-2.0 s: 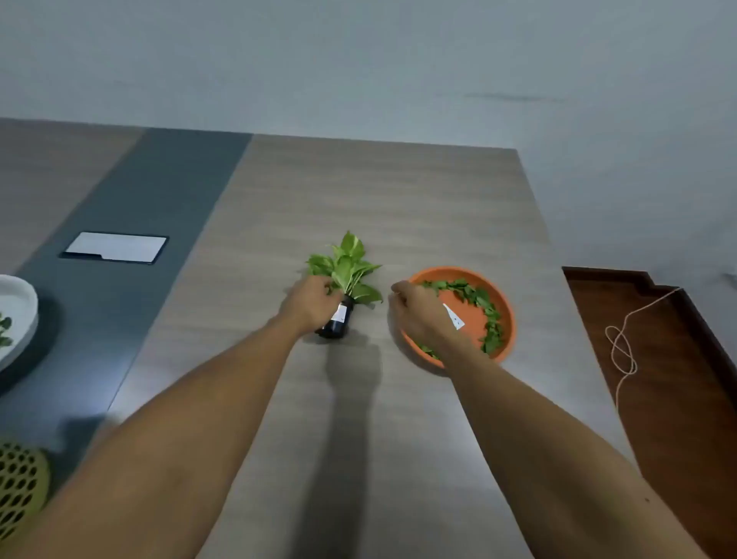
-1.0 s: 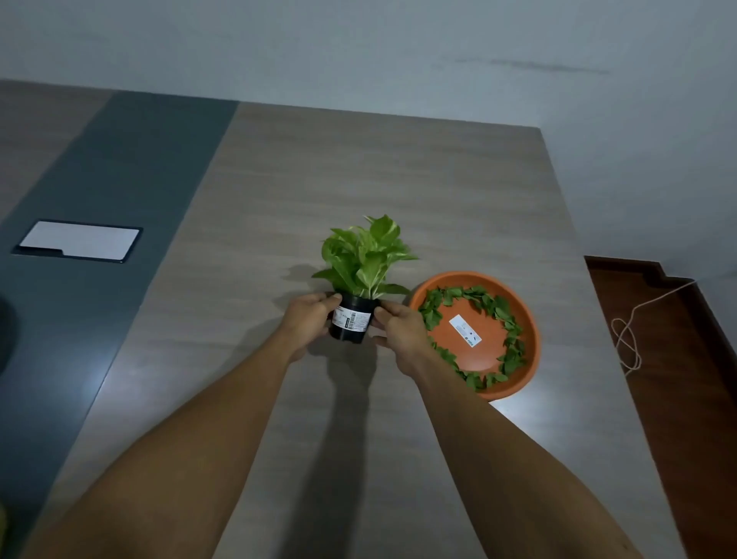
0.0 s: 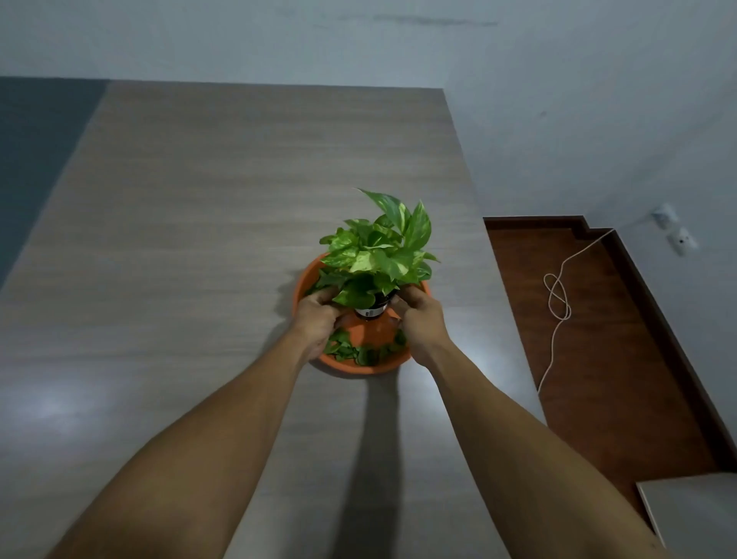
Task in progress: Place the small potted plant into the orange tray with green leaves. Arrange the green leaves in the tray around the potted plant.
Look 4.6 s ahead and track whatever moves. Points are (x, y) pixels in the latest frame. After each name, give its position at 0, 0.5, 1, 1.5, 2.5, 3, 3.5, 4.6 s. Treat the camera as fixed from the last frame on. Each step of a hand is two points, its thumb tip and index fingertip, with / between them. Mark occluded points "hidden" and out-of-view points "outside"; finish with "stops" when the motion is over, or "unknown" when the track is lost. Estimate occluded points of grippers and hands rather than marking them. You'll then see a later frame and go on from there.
bunch of loose green leaves: (390, 347) (390, 347) (391, 350) (385, 350) (374, 350) (375, 347) (380, 345) (388, 343)
left hand: (354, 310)/(354, 291) (350, 313)/(350, 291) (341, 347)/(325, 328) (348, 340)/(334, 336) (359, 360)/(355, 328) (358, 355)/(352, 329) (358, 354)/(353, 345) (338, 348)/(346, 351)
right hand: (393, 300)/(388, 287) (388, 307)/(387, 293) (400, 341)/(400, 323) (391, 335)/(403, 335) (373, 352)/(375, 316) (377, 352)/(375, 322) (384, 352)/(383, 337) (400, 348)/(383, 348)

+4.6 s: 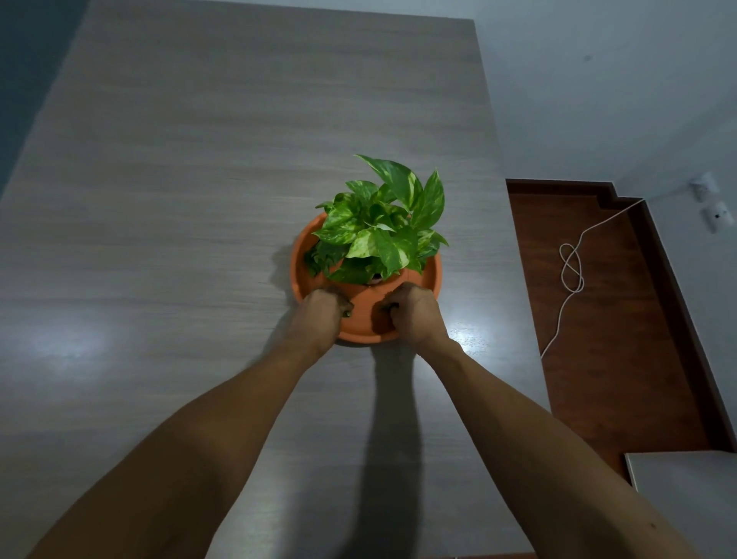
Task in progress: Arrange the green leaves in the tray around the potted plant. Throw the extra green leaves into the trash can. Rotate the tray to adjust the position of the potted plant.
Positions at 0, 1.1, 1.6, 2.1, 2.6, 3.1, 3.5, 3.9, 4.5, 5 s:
bunch of loose green leaves: (347, 311) (394, 373) (529, 429) (587, 453) (514, 433) (485, 440) (485, 440) (485, 440) (485, 440) hidden
bunch of loose green leaves: (390, 307) (463, 389) (574, 453) (617, 458) (539, 434) (484, 442) (484, 442) (484, 442) (484, 442) hidden
left hand: (337, 308)/(345, 312) (395, 389)/(405, 383) (550, 455)/(562, 450) (628, 487)/(626, 474) (532, 455)/(537, 445) (493, 438)/(495, 449) (492, 441)/(490, 433) (543, 465)/(548, 471) (654, 501)/(632, 480) (499, 406)/(479, 384)
right hand: (403, 312)/(385, 311) (468, 404)/(465, 395) (588, 469)/(587, 460) (644, 481)/(637, 471) (551, 446)/(549, 445) (503, 445)/(497, 444) (520, 441)/(513, 440) (567, 465)/(564, 470) (698, 505)/(686, 511) (573, 405)/(556, 399)

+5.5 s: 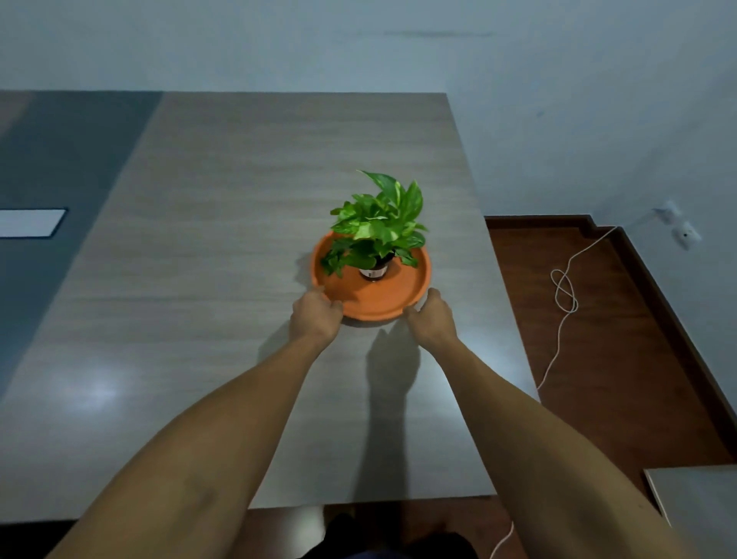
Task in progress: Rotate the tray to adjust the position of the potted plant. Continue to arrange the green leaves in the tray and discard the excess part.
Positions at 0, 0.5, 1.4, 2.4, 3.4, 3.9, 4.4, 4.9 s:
small potted plant: (378, 228) (380, 232) (363, 265) (357, 250) (353, 263) stops
round orange tray: (372, 272) (370, 270) (363, 303) (362, 284) (358, 296) stops
bunch of loose green leaves: (408, 256) (409, 256) hidden (325, 298) (328, 319) (343, 330) (346, 327) (350, 332)
bunch of loose green leaves: (333, 263) (332, 264) (336, 331) (377, 316) (388, 318) (383, 327) (367, 332) (362, 333)
left hand: (338, 302)/(333, 301) (324, 293)/(315, 289) (305, 281)/(303, 284) (328, 322)/(327, 316) (316, 321)/(309, 327) (340, 311)/(325, 287) (353, 330)/(341, 303) (341, 336)/(350, 326)
right hand: (410, 306)/(422, 302) (383, 309)/(409, 295) (423, 297)/(422, 280) (393, 323)/(402, 307) (414, 318)/(414, 296) (390, 306)/(384, 290) (364, 327)/(371, 317) (360, 329)/(357, 318)

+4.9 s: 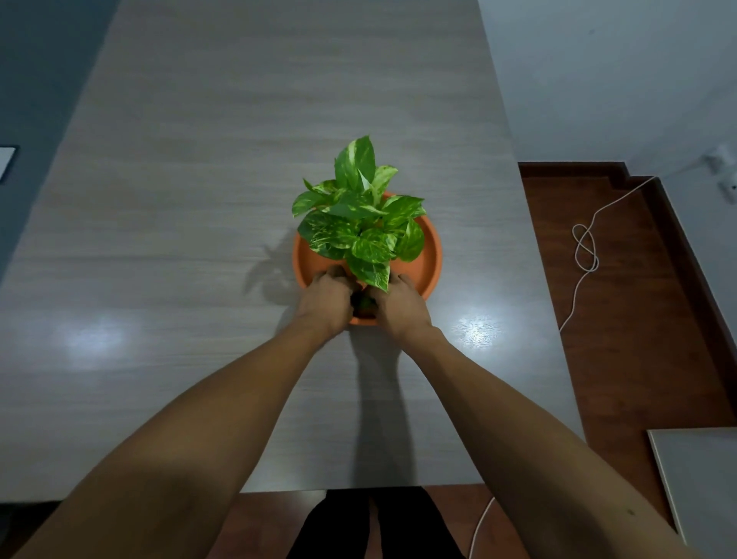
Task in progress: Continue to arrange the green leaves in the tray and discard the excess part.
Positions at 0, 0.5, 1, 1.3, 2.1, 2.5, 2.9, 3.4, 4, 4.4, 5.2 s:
bunch of loose green leaves: (357, 301) (346, 285) (355, 292) (399, 317) (646, 394) (614, 399) (522, 395) (521, 407) (521, 407) hidden hidden
bunch of loose green leaves: (371, 302) (395, 281) (408, 282) (441, 309) (663, 396) (619, 401) (533, 396) (518, 415) (518, 415) hidden hidden
left hand: (347, 307)/(357, 294) (328, 290)/(341, 284) (339, 293)/(351, 287) (393, 315)/(397, 308) (644, 397)/(642, 387) (608, 405)/(607, 395) (519, 401)/(515, 392) (509, 398)/(507, 389) (524, 400)/(518, 386) (607, 422)/(601, 406) (491, 376)/(471, 359)
right hand: (369, 299)/(365, 285) (401, 286)/(386, 284) (408, 285)/(403, 277) (438, 308)/(434, 300) (647, 394)/(653, 389) (617, 403)/(610, 397) (530, 398)/(532, 398) (534, 401)/(526, 396) (550, 406)/(539, 398) (626, 424)/(608, 418) (546, 351)/(530, 336)

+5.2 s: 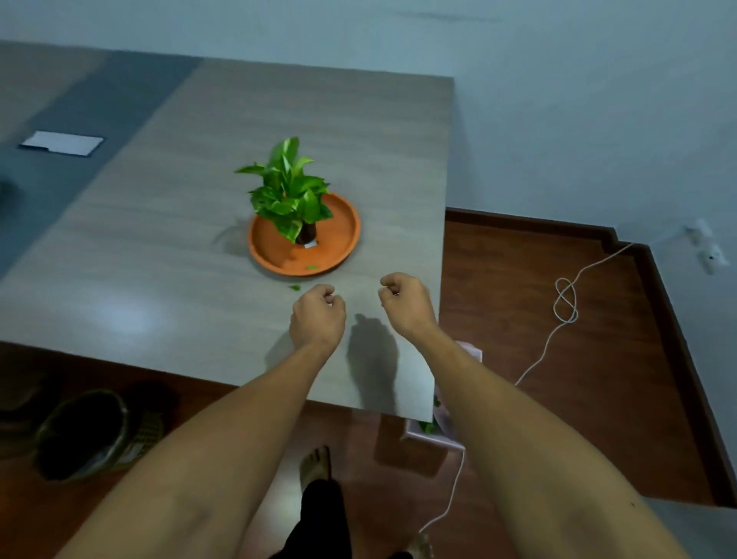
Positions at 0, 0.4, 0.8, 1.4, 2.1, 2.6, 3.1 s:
single small green leaf: (295, 288) (292, 287) (290, 286) (320, 293) (361, 301) (479, 371) (460, 404)
single small green leaf: (311, 269) (311, 269) (310, 265) (312, 255) (387, 297) (511, 379) hidden
left hand: (335, 296)/(330, 288) (288, 280)/(287, 281) (292, 287)/(289, 281) (282, 283)/(284, 289) (357, 300)/(355, 307) (477, 372)/(485, 374) (454, 416)/(461, 415)
right hand: (386, 291)/(383, 284) (320, 259)/(320, 266) (305, 260)/(316, 261) (317, 251)/(315, 260) (390, 297)/(393, 311) (514, 382)/(524, 401) (484, 415)/(487, 426)

